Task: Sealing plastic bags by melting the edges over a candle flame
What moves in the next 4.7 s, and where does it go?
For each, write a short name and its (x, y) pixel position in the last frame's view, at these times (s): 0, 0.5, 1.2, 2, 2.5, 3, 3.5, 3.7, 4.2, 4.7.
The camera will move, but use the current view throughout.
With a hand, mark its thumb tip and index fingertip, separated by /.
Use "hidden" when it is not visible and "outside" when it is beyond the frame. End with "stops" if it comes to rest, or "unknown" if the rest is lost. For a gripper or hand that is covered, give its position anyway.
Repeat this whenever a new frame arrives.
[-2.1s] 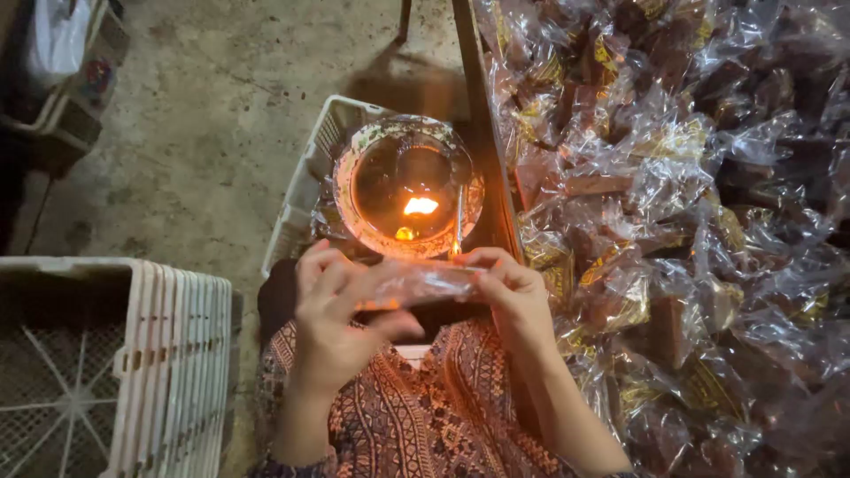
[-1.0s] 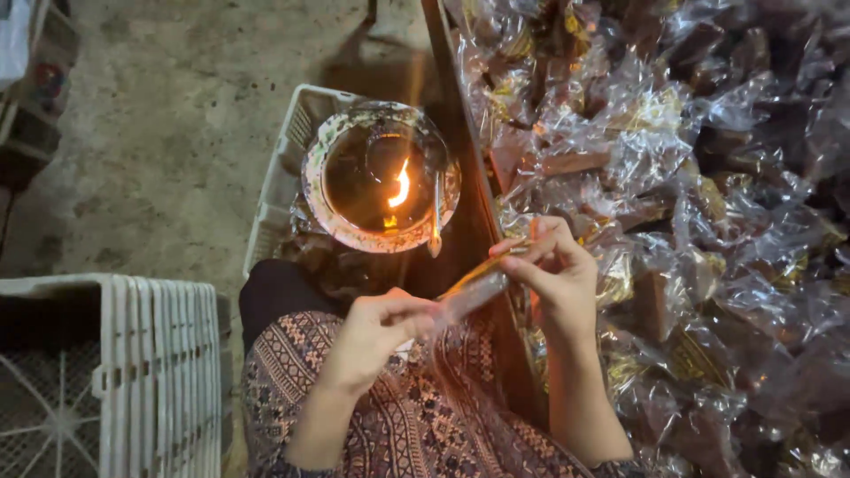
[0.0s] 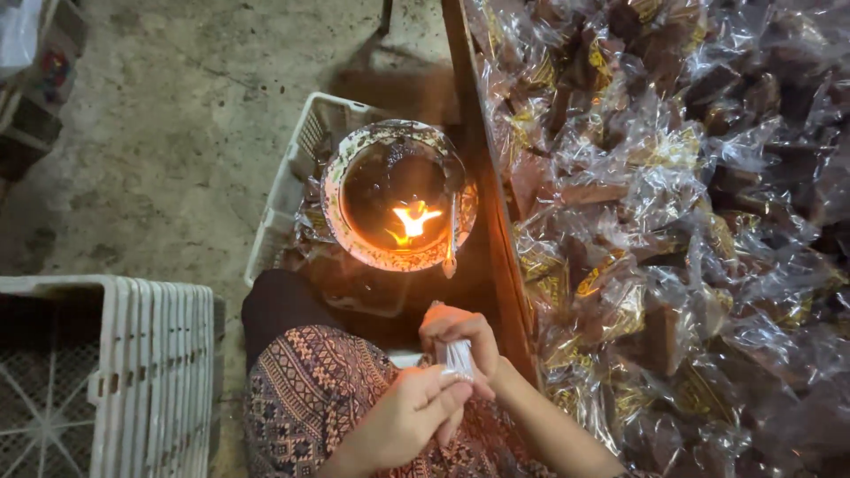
brown snack in clear plastic bag: (456, 356) (434, 264) (401, 310) hidden hidden hidden hidden hidden hidden hidden
brown snack in clear plastic bag: hidden hidden hidden hidden hidden hidden hidden hidden (531, 242) (405, 314)
left hand: (463, 389)/(489, 402) (483, 434)/(506, 419) (373, 307)/(379, 266) (350, 314)/(370, 309) (399, 319)/(412, 316) (420, 326)/(433, 325) (396, 320)/(407, 317) (402, 322)/(414, 317) (414, 346)/(430, 295) (395, 373)/(351, 306)
right hand: (445, 360)/(453, 341) (433, 246)/(430, 251) (418, 314)/(454, 335) (698, 280)/(725, 256) (782, 284)/(834, 291) (604, 238)/(669, 203) (697, 219)/(685, 188) (672, 149)/(704, 155) (502, 279)/(533, 262) (420, 360)/(428, 307)

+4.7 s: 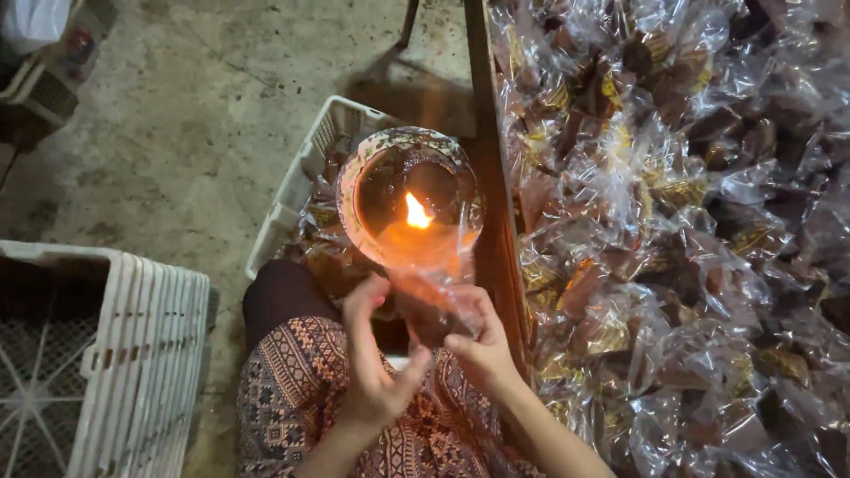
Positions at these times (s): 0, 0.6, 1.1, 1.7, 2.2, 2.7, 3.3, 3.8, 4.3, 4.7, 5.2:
brown snack in clear plastic bag: (430, 299) (413, 300) (419, 300) (393, 309) (418, 301) (429, 297) (438, 302) (468, 346) (434, 370) (429, 312) (440, 263)
left hand: (423, 352)/(386, 283) (372, 290)/(356, 294) (394, 285)/(386, 307) (333, 266)/(295, 249) (381, 275)/(356, 310) (428, 303)/(408, 301) (418, 294)/(396, 301) (462, 423)/(475, 413) (435, 421)/(454, 394) (446, 406)/(450, 406) (468, 397)/(477, 395)
right hand: (442, 345)/(452, 294) (455, 307)/(451, 289) (470, 300)/(480, 320) (446, 318)/(450, 321) (478, 293)/(478, 315) (477, 291)/(477, 307) (482, 301)/(495, 316) (474, 297)/(486, 272) (438, 368)/(421, 343) (419, 306)/(415, 290) (439, 236)/(438, 253)

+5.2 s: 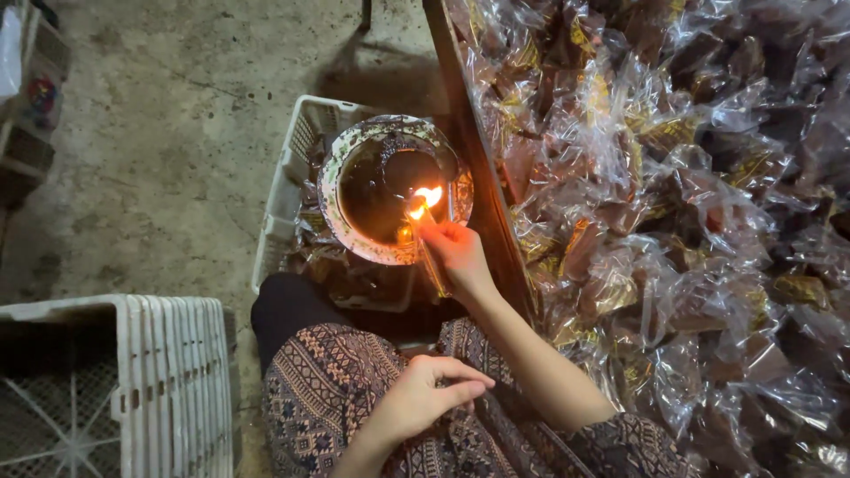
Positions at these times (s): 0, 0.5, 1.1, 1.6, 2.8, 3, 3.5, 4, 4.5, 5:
brown snack in clear plastic bag: (432, 259) (428, 307) (434, 324) (425, 313) hidden hidden hidden hidden hidden hidden
brown snack in clear plastic bag: hidden hidden hidden hidden (506, 241) (421, 303) (408, 287) (413, 298) (413, 309) (419, 313)
left hand: (478, 391)/(487, 387) (400, 308)/(431, 296) (400, 316)/(428, 283) (391, 313)/(398, 299) (438, 331)/(446, 283) (420, 298)/(418, 293) (359, 298)/(352, 302) (382, 308)/(353, 299) (385, 329)/(363, 333) (360, 324)/(336, 345)
right hand: (426, 232)/(429, 249) (426, 275)/(434, 287) (439, 325)/(448, 286) (452, 254)/(447, 252) (512, 254)/(487, 246) (457, 287)/(421, 294) (443, 289)/(444, 255) (462, 277)/(470, 301) (452, 308)/(461, 297) (468, 304)/(480, 308)

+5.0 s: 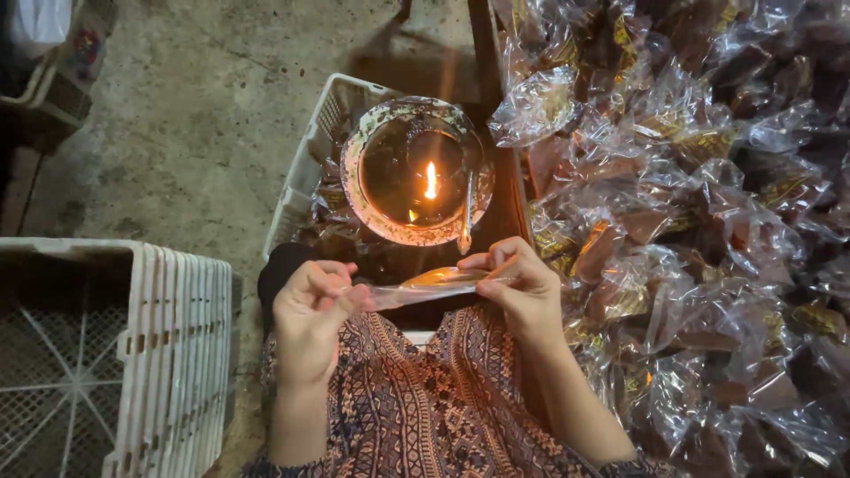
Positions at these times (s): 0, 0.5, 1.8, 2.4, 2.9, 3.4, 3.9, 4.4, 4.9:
brown snack in clear plastic bag: (425, 285) (465, 304) (439, 256) (430, 279) hidden hidden hidden hidden hidden
crumpled clear plastic bag with yellow label: (535, 108) (535, 108) (535, 108) (535, 108) (535, 108) (643, 20) hidden hidden hidden
brown snack in clear plastic bag: hidden hidden hidden hidden hidden hidden (702, 197) (477, 259) (397, 251)
left hand: (366, 289)/(340, 307) (435, 391)/(459, 370) (466, 363)/(482, 350) (414, 277)/(417, 254) (373, 284)/(386, 280) (391, 294)/(404, 288) (408, 291)/(419, 286) (462, 338)/(439, 276) (399, 269)/(381, 241)
right hand: (475, 283)/(487, 289) (491, 261)/(510, 262) (440, 222)/(438, 236) (423, 268)/(448, 285) (520, 202)/(514, 168) (633, 75)/(632, 74) (704, 225)/(732, 186) (533, 246)/(522, 235) (468, 299)/(487, 294)

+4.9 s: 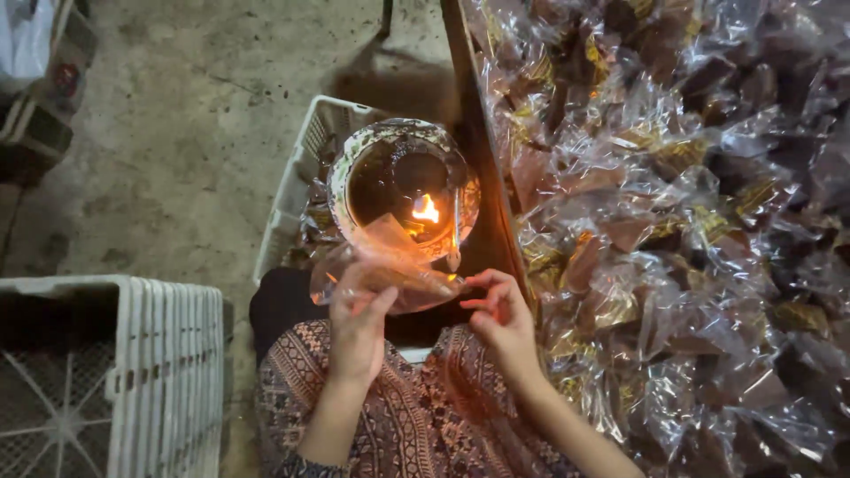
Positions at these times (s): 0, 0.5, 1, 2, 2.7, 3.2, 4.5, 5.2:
brown snack in clear plastic bag: (396, 275) (408, 309) (428, 325) (438, 315) (441, 300) (433, 319) (480, 319) (455, 354)
left hand: (399, 293)/(380, 266) (413, 300)/(399, 276) (406, 300)/(410, 302) (407, 332)/(418, 324) (400, 290)/(401, 260) (411, 304)/(395, 306) (459, 329)/(442, 334) (453, 404)/(468, 388)
right hand: (469, 318)/(487, 311) (442, 358)/(429, 318) (454, 346)/(444, 318) (472, 327)/(474, 303) (495, 297)/(479, 284) (480, 320)/(476, 333) (515, 329)/(531, 331) (482, 342)/(451, 308)

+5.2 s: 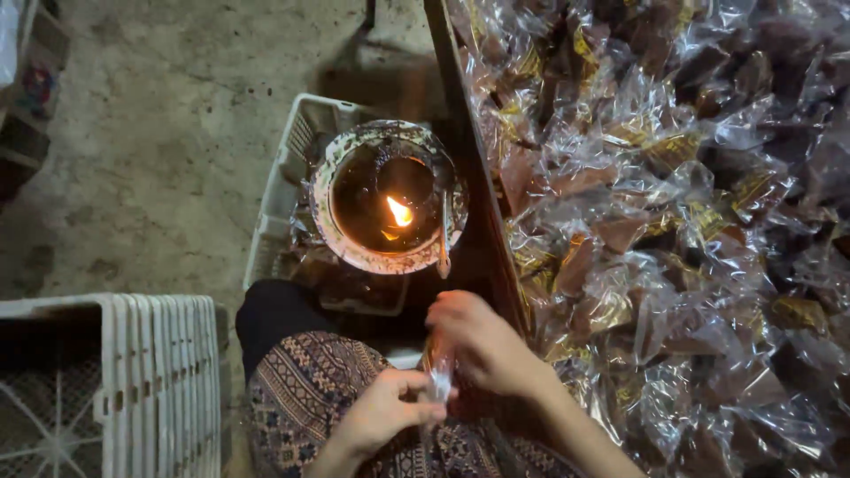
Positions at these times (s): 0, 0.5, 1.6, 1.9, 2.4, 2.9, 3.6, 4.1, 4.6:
brown snack in clear plastic bag: (440, 365) (454, 371) (414, 281) (398, 306) (393, 314) (282, 320) (394, 315) hidden hidden
brown snack in clear plastic bag: hidden hidden hidden hidden hidden hidden (742, 215) (849, 171) (449, 318)
left hand: (439, 416)/(454, 399) (467, 398)/(469, 401) (466, 373)/(474, 371) (383, 317)/(403, 292) (364, 309)/(367, 270) (244, 321)/(258, 288) (388, 317)/(387, 309) (393, 321)/(409, 307) (437, 308)/(434, 301)
right hand: (467, 352)/(433, 319) (436, 356)/(436, 344) (409, 245)/(414, 262) (415, 309)/(434, 321) (405, 325)/(428, 342) (400, 351)/(394, 304) (708, 229)/(745, 208) (814, 190)/outside (457, 342)/(470, 275)

